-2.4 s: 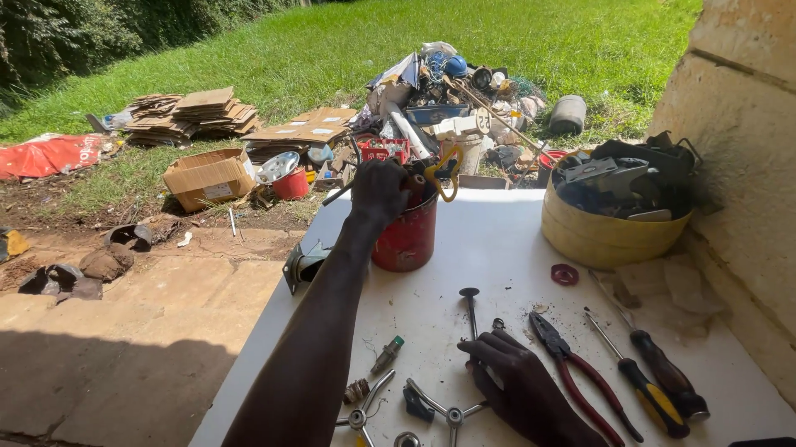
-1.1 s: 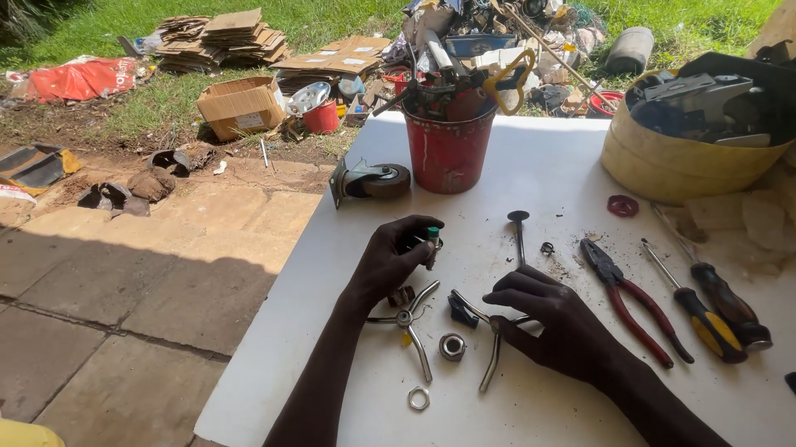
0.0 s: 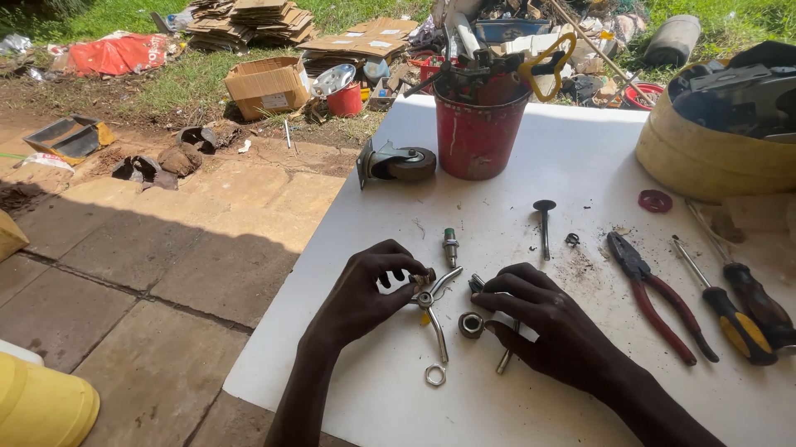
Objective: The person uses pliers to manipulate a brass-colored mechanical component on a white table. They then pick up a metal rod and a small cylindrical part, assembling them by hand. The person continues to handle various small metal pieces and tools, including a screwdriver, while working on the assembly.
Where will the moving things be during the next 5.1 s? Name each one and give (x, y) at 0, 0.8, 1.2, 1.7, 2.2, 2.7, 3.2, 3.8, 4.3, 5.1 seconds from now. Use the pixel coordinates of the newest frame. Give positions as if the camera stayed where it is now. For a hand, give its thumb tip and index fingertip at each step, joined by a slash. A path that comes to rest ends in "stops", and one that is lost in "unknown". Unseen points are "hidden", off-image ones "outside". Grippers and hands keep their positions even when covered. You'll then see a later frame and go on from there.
three-spoke metal handle: (424, 299) (425, 291) (483, 236) (532, 199) (559, 227) (555, 230) (556, 231) (556, 233) (564, 229) (568, 230)
thick shiny metal nut: (471, 323) (471, 322) (540, 257) (584, 236) (576, 235) (567, 233) (567, 232) (567, 233) (572, 231) (575, 233)
left hand: (422, 284)/(429, 274) (427, 300)/(432, 281) (485, 245)/(492, 225) (536, 203)/(525, 184) (571, 231)/(572, 212) (563, 226)/(565, 208) (569, 229)/(568, 209) (570, 232)/(571, 212) (581, 235)/(579, 214) (582, 234)/(582, 213)
right hand: (482, 325)/(473, 302) (477, 333)/(474, 333) (545, 259)/(537, 248) (596, 242)/(592, 219) (574, 240)/(578, 216) stops

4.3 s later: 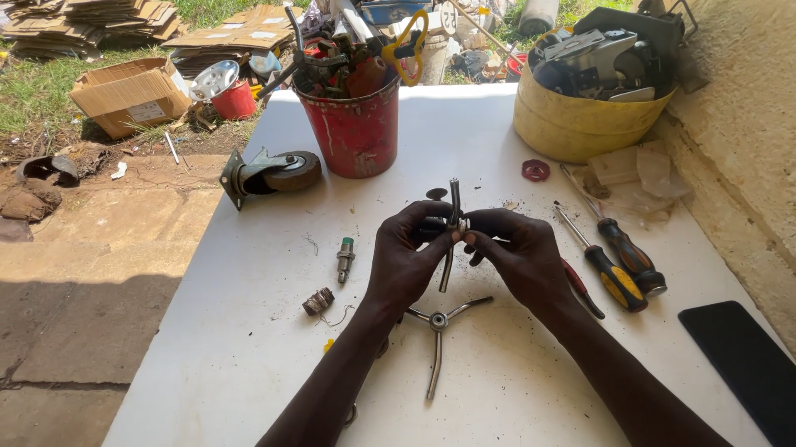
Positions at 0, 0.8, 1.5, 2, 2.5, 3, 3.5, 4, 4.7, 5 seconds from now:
right hand: (464, 234)/(459, 220) (464, 235)/(460, 218) (469, 227)/(455, 249) (483, 219)/(471, 212) (478, 222)/(463, 213) (465, 237)/(466, 212) (462, 242)/(464, 217) stops

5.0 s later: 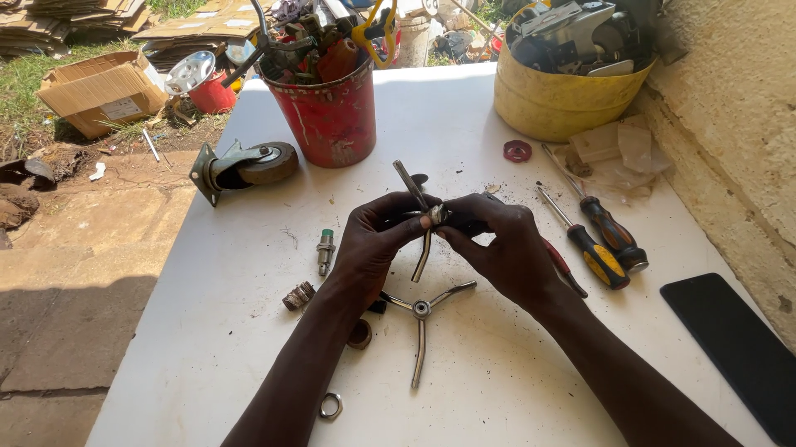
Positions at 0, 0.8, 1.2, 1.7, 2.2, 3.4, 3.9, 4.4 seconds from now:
three-spoke metal handle: (429, 217) (431, 221) (433, 216) (436, 222) (392, 189) (329, 196) (357, 200) (365, 204)
thick shiny metal nut: (439, 215) (440, 220) (441, 217) (444, 222) (474, 193) hidden (563, 119) hidden
small dark metal clip: hidden hidden hidden (452, 208) (452, 208) (450, 209) (597, 136) hidden
left hand: (435, 217)/(430, 192) (438, 225)/(434, 202) (444, 224)/(439, 201) (444, 229)/(439, 207) (388, 190)/(382, 171) (331, 180)/(340, 176) (362, 185)/(375, 184) (362, 184)/(378, 186)
right hand: (441, 228)/(439, 206) (445, 231)/(442, 212) (442, 231)/(442, 213) (439, 229)/(440, 226) (472, 198)/(460, 200) (452, 213)/(458, 204) (561, 125)/(556, 112) (560, 31)/(565, 22)

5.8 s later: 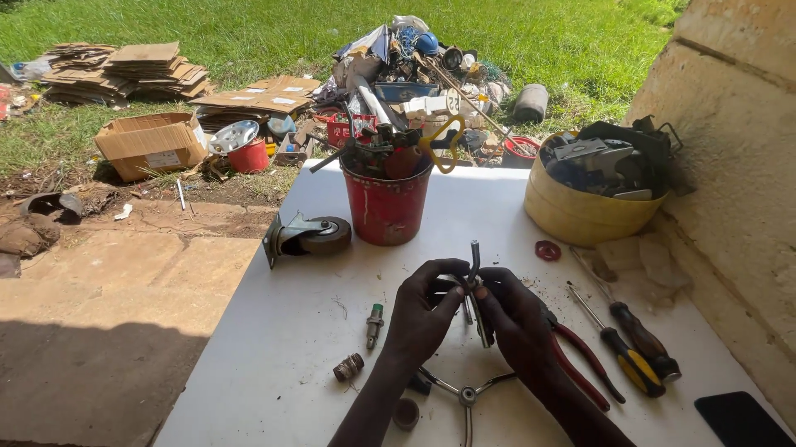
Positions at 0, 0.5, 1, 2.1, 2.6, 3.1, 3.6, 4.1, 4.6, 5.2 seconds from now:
three-spoke metal handle: (474, 284) (479, 276) (474, 276) (473, 281) (473, 283) (473, 279) (468, 296) (509, 277) (515, 215) (401, 113)
three-spoke metal handle: (468, 395) (468, 395) (468, 395) (468, 395) (468, 395) (468, 395) (468, 395) (472, 391) (440, 262) (403, 241)
left hand: (462, 287)/(469, 268) (468, 285)/(477, 275) (472, 285)/(480, 291) (470, 290)/(476, 296) (470, 290)/(475, 300) (465, 283)/(475, 298) (470, 297)/(470, 316) (459, 401)/(482, 379) (432, 273)/(446, 270) (388, 243)/(411, 261)
right hand: (477, 289)/(471, 286) (484, 285)/(474, 283) (482, 289)/(481, 273) (482, 288)/(478, 279) (477, 293)/(479, 277) (489, 284)/(476, 272) (467, 306)/(465, 285) (507, 278)/(493, 272) (514, 218)/(502, 214) (403, 115)/(400, 111)

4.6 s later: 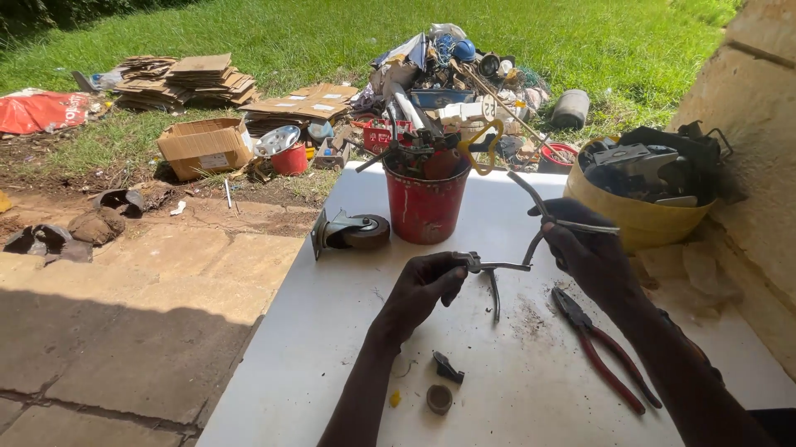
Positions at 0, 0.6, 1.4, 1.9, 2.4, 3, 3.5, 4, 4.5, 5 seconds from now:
three-spoke metal handle: (547, 221) (439, 123) (451, 117) (438, 155) (430, 164) hidden hidden hidden hidden hidden
three-spoke metal handle: (473, 263) (437, 242) (436, 241) (435, 243) (434, 241) (435, 243) (445, 242) (453, 146) (429, 166) (422, 161)
left hand: (464, 273)/(478, 271) (424, 243)/(445, 261) (422, 244)/(445, 259) (422, 244)/(446, 260) (420, 242)/(444, 259) (420, 250)/(440, 254) (428, 248)/(454, 262) (413, 243)/(442, 261) (411, 241)/(445, 259) (397, 238)/(431, 254)
right hand: (546, 224)/(535, 219) (441, 125)/(439, 121) (466, 124)/(458, 119) (460, 169)/(457, 165) (446, 175)/(444, 179) (465, 248)/(465, 234) (476, 227)/(471, 231) (468, 105)/(472, 123) (435, 141)/(440, 146) (423, 140)/(423, 140)

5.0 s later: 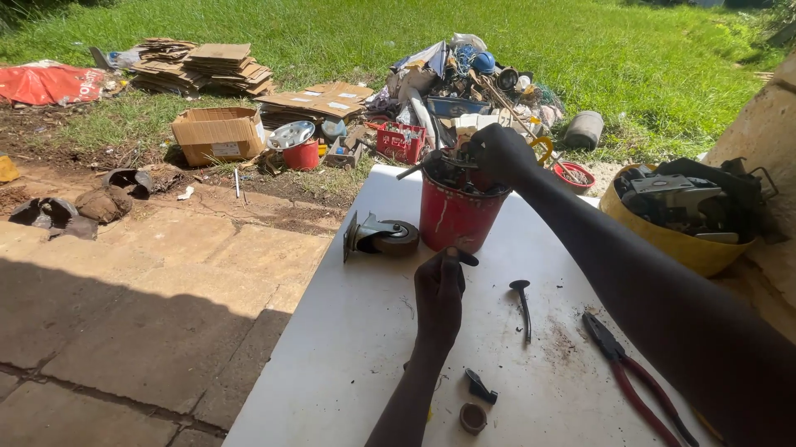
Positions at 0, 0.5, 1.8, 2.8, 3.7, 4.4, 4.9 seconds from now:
green-tipped metal cylinder: hidden (444, 332) (583, 350) (617, 398) (604, 379) (582, 343) (568, 319)
threaded metal connector with thin wire: (416, 364) (416, 364) (399, 366) (424, 392) hidden (467, 285) (516, 289)
small black plastic piece: (480, 387) (480, 387) (480, 387) (480, 387) (551, 356) hidden hidden
left hand: (447, 246)/(478, 265) (400, 233)/(432, 251) (417, 366)/(428, 351) (451, 396)/(455, 385) (561, 350)/(561, 352) (474, 274)/(485, 259) (521, 301)/(530, 280)
right hand: (469, 147)/(467, 147) (502, 145)/(503, 156) (573, 363)/(558, 366) (565, 384)/(553, 390) (559, 370)/(551, 368) (499, 181)/(498, 174) (537, 308)/(530, 303)

